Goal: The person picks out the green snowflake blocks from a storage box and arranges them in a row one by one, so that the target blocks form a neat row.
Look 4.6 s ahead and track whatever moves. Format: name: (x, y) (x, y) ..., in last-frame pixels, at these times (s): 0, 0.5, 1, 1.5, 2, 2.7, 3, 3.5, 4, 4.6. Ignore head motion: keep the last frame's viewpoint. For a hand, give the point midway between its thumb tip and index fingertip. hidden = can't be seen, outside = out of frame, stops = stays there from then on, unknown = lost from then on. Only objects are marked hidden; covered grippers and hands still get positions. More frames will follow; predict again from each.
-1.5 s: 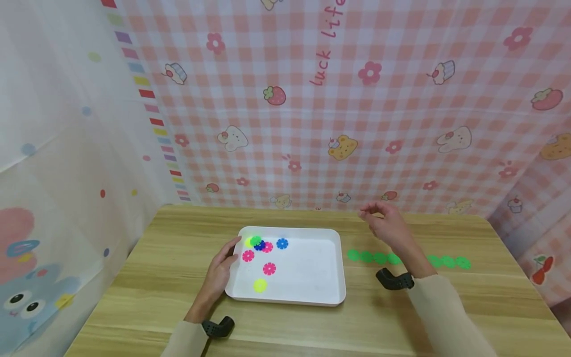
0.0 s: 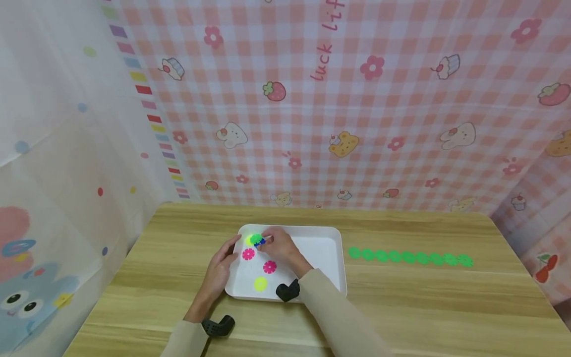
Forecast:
green snowflake block: (256, 238) (251, 240) (250, 241) (248, 246) (247, 246) (253, 243) (259, 241) (274, 238) (302, 230) (354, 223)
right hand: (259, 239) (256, 241) (252, 240) (249, 243) (250, 243) (257, 242) (260, 238) (274, 234) (300, 226) (352, 218)

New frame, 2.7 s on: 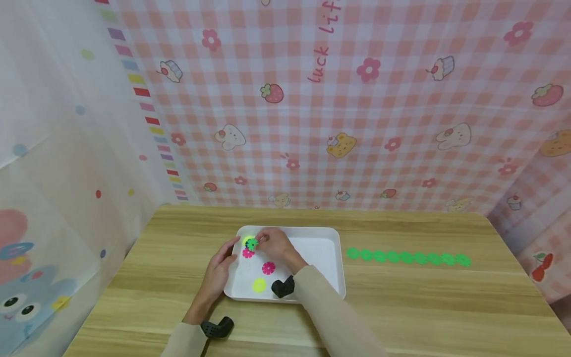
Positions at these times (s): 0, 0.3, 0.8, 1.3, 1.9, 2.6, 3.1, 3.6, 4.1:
green snowflake block: (252, 244) (258, 242) (272, 239) (300, 231) (352, 224) (441, 235) (479, 251) (479, 258) (477, 260)
right hand: (255, 243) (259, 239) (273, 235) (298, 226) (350, 219) (432, 230) (469, 245) (471, 253) (469, 254)

